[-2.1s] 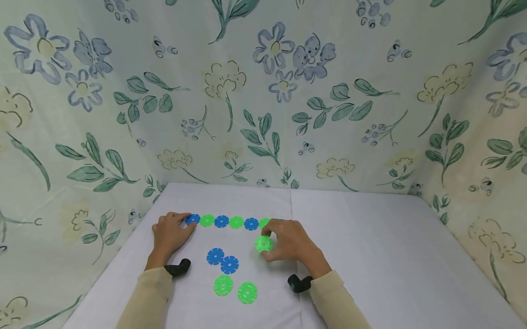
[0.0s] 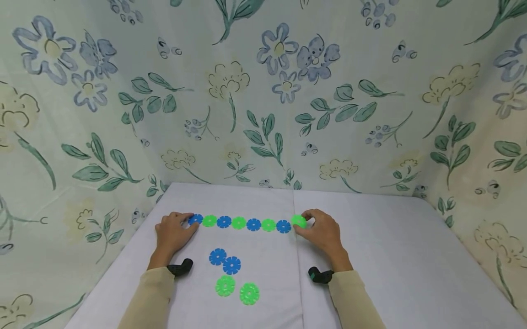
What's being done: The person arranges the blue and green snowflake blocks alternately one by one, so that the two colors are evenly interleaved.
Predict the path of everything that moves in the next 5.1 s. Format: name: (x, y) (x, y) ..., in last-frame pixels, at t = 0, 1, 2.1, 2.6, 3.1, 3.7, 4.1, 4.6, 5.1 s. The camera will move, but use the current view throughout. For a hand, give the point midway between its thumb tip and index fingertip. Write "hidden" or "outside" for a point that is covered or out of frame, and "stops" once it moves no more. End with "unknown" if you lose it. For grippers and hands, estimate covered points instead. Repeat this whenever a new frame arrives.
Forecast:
right hand: (304, 223) (303, 228) (304, 229) (304, 229) (303, 225) (302, 214) (291, 211) (267, 220) (248, 239)

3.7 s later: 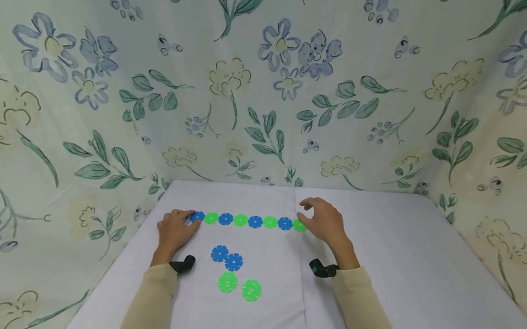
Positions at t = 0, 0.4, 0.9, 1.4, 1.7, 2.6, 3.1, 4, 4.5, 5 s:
right hand: (304, 211) (293, 208) (269, 217) (250, 236) (244, 247) (241, 262) (240, 264) stops

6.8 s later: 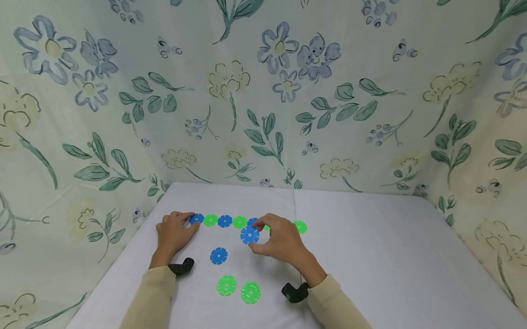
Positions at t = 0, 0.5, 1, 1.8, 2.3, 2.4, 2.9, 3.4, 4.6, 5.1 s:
blue snowflake block: (249, 235) (268, 216) (290, 209) (315, 205) (318, 212) (317, 213) (317, 218) (316, 222) (315, 227) (314, 227)
right hand: (255, 237) (274, 220) (298, 212) (322, 208) (324, 214) (324, 216) (324, 221) (323, 226) (322, 230) (321, 231)

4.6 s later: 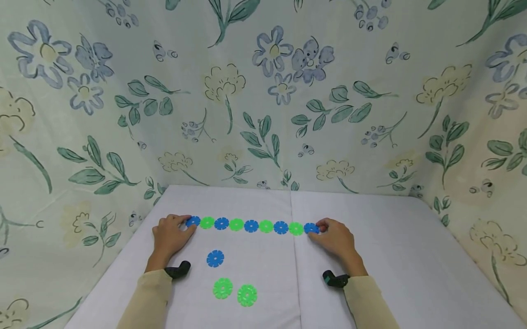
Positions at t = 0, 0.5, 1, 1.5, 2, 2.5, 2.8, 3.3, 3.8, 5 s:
right hand: (319, 232) (318, 232) (318, 232) (318, 232) (319, 231) (320, 222) (318, 215) (312, 208) (297, 212) (255, 258)

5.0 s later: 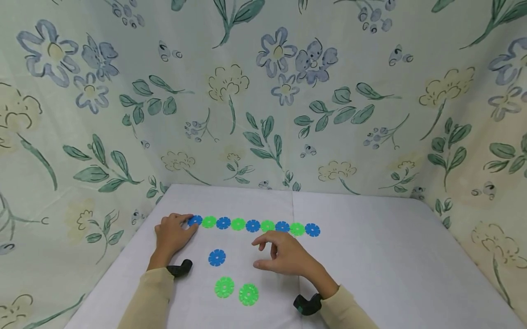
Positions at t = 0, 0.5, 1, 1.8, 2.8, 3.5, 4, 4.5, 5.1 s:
green snowflake block: (249, 294) (249, 294) (249, 294) (249, 294) (249, 292) (260, 265) (286, 234) (311, 218) (326, 213)
right hand: (256, 257) (250, 282) (249, 292) (250, 297) (249, 295) (262, 268) (289, 237) (314, 220) (331, 215)

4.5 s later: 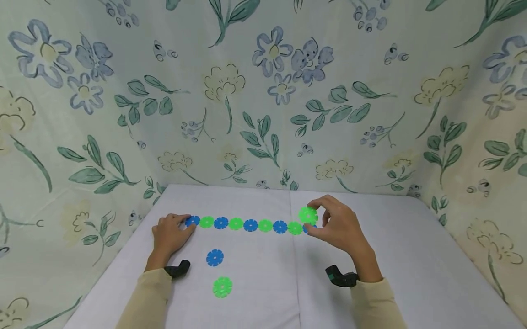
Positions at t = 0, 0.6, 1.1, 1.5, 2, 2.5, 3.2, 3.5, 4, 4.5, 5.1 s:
green snowflake block: (308, 217) (323, 212) (326, 219) (328, 221) (326, 228) stops
right hand: (311, 219) (328, 214) (329, 220) (331, 224) (331, 229) (331, 230) (331, 231) (331, 231) (331, 230) (331, 226) (320, 216)

